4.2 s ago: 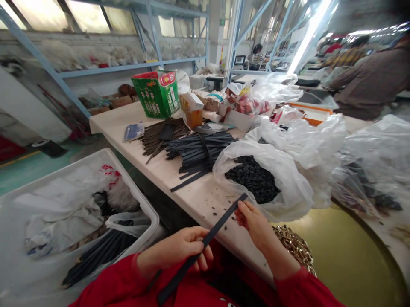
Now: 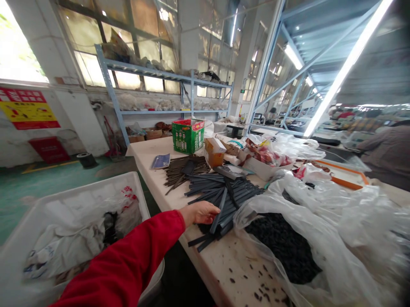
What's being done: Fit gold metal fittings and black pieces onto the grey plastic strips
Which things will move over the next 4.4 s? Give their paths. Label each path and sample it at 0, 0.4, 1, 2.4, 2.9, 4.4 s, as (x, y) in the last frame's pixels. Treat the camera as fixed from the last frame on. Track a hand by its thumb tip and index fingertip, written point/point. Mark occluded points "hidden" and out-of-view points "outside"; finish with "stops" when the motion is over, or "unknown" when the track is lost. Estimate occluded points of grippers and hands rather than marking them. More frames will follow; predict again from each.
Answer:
grey plastic strip: (219, 211) (243, 270) outside (246, 299) outside outside
left hand: (222, 212)/(218, 214) (246, 282)/(241, 275) (262, 304)/(259, 298) (262, 280)/(267, 286) outside outside

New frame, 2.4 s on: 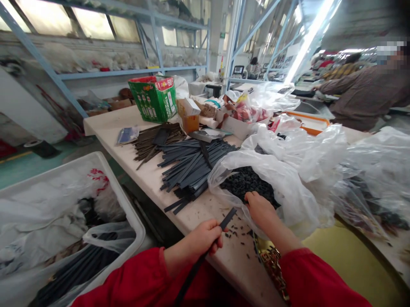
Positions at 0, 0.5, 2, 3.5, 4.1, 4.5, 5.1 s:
grey plastic strip: (206, 249) (225, 256) outside (242, 293) (232, 296) (234, 302) outside
gold metal fitting: hidden hidden hidden (287, 276) outside stops
small black loop piece: hidden (253, 246) outside hidden hidden hidden hidden
left hand: (221, 230)/(227, 233) (228, 256)/(233, 265) outside (264, 299)/(259, 301) (255, 302)/(252, 303) outside outside
right hand: (248, 203)/(244, 202) (257, 250)/(255, 243) outside (298, 280)/(296, 277) outside/(256, 304) outside outside

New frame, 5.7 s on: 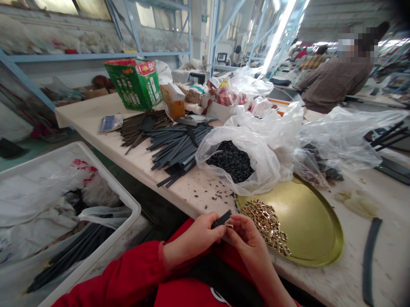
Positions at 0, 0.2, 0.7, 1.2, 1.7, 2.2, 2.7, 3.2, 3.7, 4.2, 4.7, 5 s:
grey plastic strip: (209, 229) (211, 226) (212, 237) (204, 250) (213, 238) (205, 203) (201, 194) (194, 229) (211, 217) (211, 228) (213, 233) (207, 236)
gold metal fitting: (229, 225) (234, 226) (238, 225) (232, 233) (227, 225) hidden hidden hidden hidden hidden hidden (224, 229)
small black loop piece: hidden hidden hidden hidden hidden hidden (232, 171) (232, 202) (242, 210) (234, 225) (230, 230) (229, 233)
left hand: (227, 228)/(224, 231) (226, 227)/(223, 236) (226, 236)/(225, 247) (230, 234)/(227, 239) (235, 231)/(225, 234) (221, 192)/(220, 196) (218, 177)/(216, 184) (228, 204)/(225, 209) (229, 216)/(227, 222) (227, 230)/(224, 239) (226, 232)/(233, 225) (226, 232)/(226, 225)
right hand: (228, 229)/(231, 222) (235, 226)/(237, 222) (238, 228)/(240, 225) (236, 228)/(233, 232) (233, 228)/(232, 232) (241, 170)/(239, 169) (231, 171)/(233, 178) (234, 210)/(233, 199) (245, 214)/(244, 209) (238, 225)/(232, 219) (235, 230)/(231, 227) (240, 231)/(232, 230)

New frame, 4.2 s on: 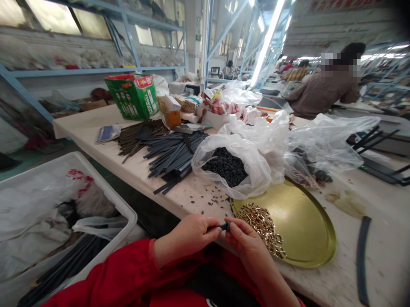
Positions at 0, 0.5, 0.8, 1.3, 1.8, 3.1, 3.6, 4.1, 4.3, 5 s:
grey plastic strip: (205, 230) (208, 235) (202, 238) (191, 241) (194, 260) (191, 274) (192, 268) (190, 266) (188, 266) (187, 266)
gold metal fitting: hidden hidden (218, 230) (224, 241) (234, 242) (233, 258) (233, 257) (233, 260) (229, 260) (230, 267)
small black loop piece: (227, 226) (223, 231) (223, 235) (220, 245) (220, 246) (218, 262) (219, 259) (219, 260) (214, 259) (216, 265)
left hand: (220, 231)/(218, 240) (220, 234)/(227, 227) (220, 234)/(220, 227) (219, 241)/(214, 237) (219, 249)/(220, 247) (216, 261)/(219, 262) (218, 261)/(215, 272) (217, 265)/(209, 277) (212, 263)/(210, 271) (216, 270)/(210, 272)
right hand: (230, 225)/(226, 221) (228, 231)/(225, 229) (232, 231)/(225, 232) (221, 248)/(225, 249) (222, 241)/(224, 237) (223, 255)/(222, 263) (222, 253)/(217, 251) (224, 254)/(219, 247) (219, 258)/(216, 253) (221, 263)/(216, 256)

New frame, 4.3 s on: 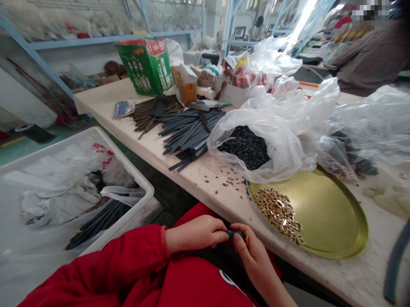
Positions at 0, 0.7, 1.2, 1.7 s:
grey plastic strip: (204, 238) (202, 237) (202, 181) (204, 170)
gold metal fitting: (247, 238) (246, 244) (241, 207) (237, 180)
small black loop piece: (231, 235) (232, 241) (230, 205) (228, 178)
left hand: (229, 239)/(226, 245) (232, 245)/(225, 245) (215, 181)/(211, 183) (197, 145)/(194, 143)
right hand: (237, 235)/(232, 230) (238, 240)/(231, 232) (230, 190)/(229, 190) (230, 190)/(231, 179)

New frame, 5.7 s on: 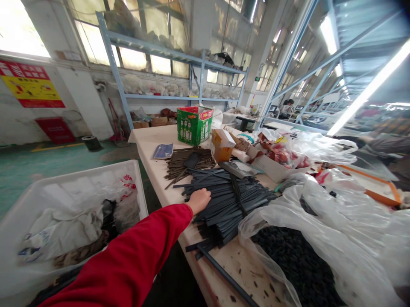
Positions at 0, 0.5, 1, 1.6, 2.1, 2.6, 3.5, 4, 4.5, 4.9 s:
grey plastic strip: hidden (206, 209) outside hidden outside outside outside (186, 300) outside outside
left hand: (211, 200)/(209, 198) (211, 207)/(208, 208) outside unknown

